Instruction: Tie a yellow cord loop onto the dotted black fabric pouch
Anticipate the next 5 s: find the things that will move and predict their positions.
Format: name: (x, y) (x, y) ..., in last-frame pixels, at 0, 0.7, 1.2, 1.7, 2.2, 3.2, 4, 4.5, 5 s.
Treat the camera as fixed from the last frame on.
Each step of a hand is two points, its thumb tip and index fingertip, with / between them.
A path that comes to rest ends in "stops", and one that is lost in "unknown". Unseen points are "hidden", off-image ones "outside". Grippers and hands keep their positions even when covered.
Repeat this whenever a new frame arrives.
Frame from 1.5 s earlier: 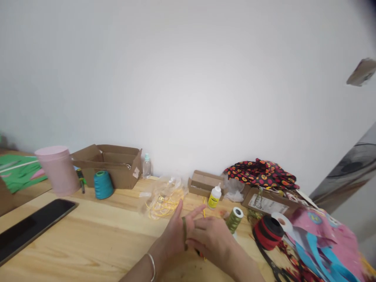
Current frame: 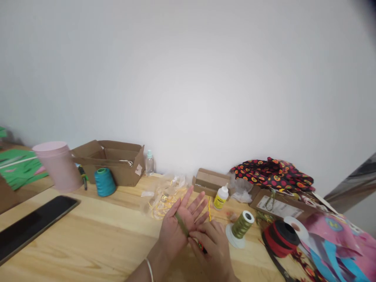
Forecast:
olive green thread hank: (183, 226) (184, 225) (184, 225) (185, 226) (182, 223) (182, 223) (183, 225) (190, 230) (188, 229)
left hand: (182, 198)/(192, 187) (180, 198)/(191, 185) (181, 199)/(191, 185) (182, 200)/(193, 187) (178, 197)/(185, 184) (180, 198)/(187, 184) (181, 198)/(187, 185) (191, 205)/(204, 194) (189, 201)/(199, 192)
right hand: (193, 236)/(190, 236) (197, 236)/(194, 237) (199, 235)/(194, 236) (199, 235)/(194, 236) (196, 237)/(193, 233) (195, 235)/(192, 238) (196, 237)/(192, 235) (197, 234)/(195, 237) (201, 239)/(199, 243)

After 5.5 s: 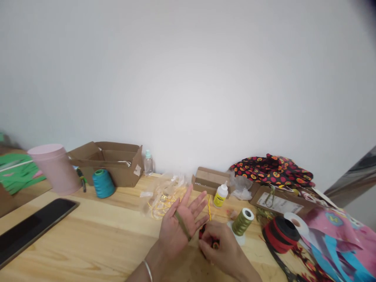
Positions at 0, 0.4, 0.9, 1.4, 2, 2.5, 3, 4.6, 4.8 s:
olive green thread hank: (183, 226) (184, 225) (186, 231) (178, 220) (187, 244) (185, 230) (184, 227) (164, 208) (146, 196)
left hand: (181, 197)/(190, 186) (182, 198)/(193, 187) (177, 196)/(208, 198) (166, 188)/(194, 183) (188, 205)/(219, 224) (182, 189)/(218, 206) (190, 195)/(216, 222) (165, 165)/(156, 147) unknown
right hand: (204, 239)/(204, 247) (192, 240)/(197, 247) (210, 220)/(207, 220) (194, 252)/(187, 251) (199, 249)/(197, 254) (191, 231)/(186, 237) (193, 224)/(192, 230) (239, 180)/(235, 184) (291, 156)/(280, 156)

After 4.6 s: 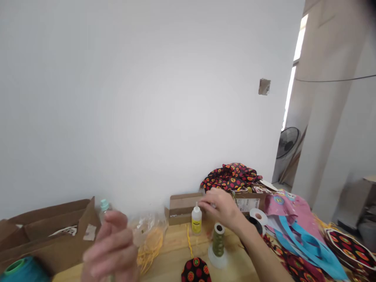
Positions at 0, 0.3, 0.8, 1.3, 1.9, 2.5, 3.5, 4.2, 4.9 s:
olive green thread hank: (112, 277) (92, 271) (66, 264) (169, 252) (160, 236) (165, 240) (166, 236) (148, 242) (149, 243)
right hand: (201, 202)/(200, 207) (226, 170)/(222, 171) unknown

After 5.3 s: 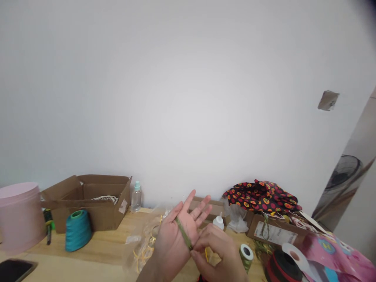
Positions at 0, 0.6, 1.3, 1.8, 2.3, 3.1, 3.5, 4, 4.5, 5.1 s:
olive green thread hank: (184, 233) (191, 241) (183, 232) (186, 235) (189, 242) (199, 247) (201, 253) (193, 244) (184, 233) (186, 235)
left hand: (188, 202)/(194, 190) (194, 207)/(201, 199) (182, 204)/(191, 191) (189, 203)/(194, 190) (192, 204)/(205, 195) (193, 208)/(221, 210) (194, 207)/(221, 211) (185, 199)/(209, 199) (176, 196)/(193, 188) (175, 198)/(194, 187)
right hand: (196, 250)/(196, 254) (198, 245)/(197, 250) (201, 250)/(197, 252) (204, 245)/(198, 251) (217, 232)/(218, 240) (202, 244)/(202, 252) (202, 244)/(204, 248) (201, 256)/(206, 249) (198, 250)/(197, 258) (205, 253)/(200, 257)

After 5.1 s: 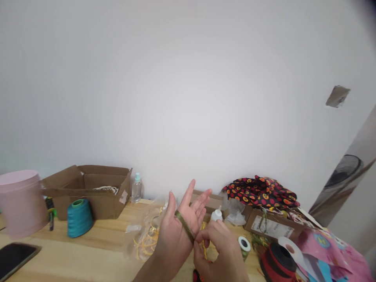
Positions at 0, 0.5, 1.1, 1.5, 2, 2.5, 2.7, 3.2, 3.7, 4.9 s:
olive green thread hank: (185, 226) (184, 225) (182, 226) (184, 228) (190, 229) (198, 241) (197, 230) (198, 238) (198, 240) (210, 273)
left hand: (175, 190)/(194, 181) (171, 188)/(192, 179) (168, 187)/(191, 177) (171, 189)/(193, 179) (179, 194)/(206, 190) (188, 196)/(213, 198) (192, 200)/(212, 201) (188, 197)/(212, 200) (188, 198)/(211, 199) (213, 218)/(254, 253)
right hand: (204, 244)/(199, 247) (204, 240)/(200, 244) (203, 240)/(202, 248) (198, 241)/(204, 249) (200, 239)/(199, 246) (207, 235)/(204, 241) (206, 233)/(205, 242) (207, 245)/(203, 248) (208, 231)/(205, 240) (219, 248)/(214, 254)

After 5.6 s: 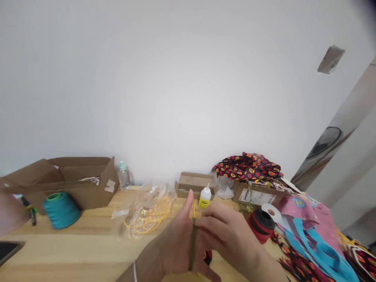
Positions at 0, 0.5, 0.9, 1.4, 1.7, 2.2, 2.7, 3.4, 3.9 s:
olive green thread hank: (193, 244) (187, 233) (167, 236) (160, 232) (159, 230) (166, 232) (166, 236) stops
left hand: (195, 196)/(230, 223) (191, 199)/(206, 184) (165, 204)/(175, 182) (161, 205)/(170, 186) (160, 202)/(171, 185) (165, 207)/(175, 193) (166, 211)/(171, 191) (168, 214)/(171, 191) (164, 215)/(168, 191)
right hand: (202, 227)/(195, 227) (200, 238)/(198, 241) (185, 247)/(182, 254) (178, 244)/(173, 248) (174, 246)/(172, 243) (180, 242)/(176, 246) (179, 246)/(177, 249) stops

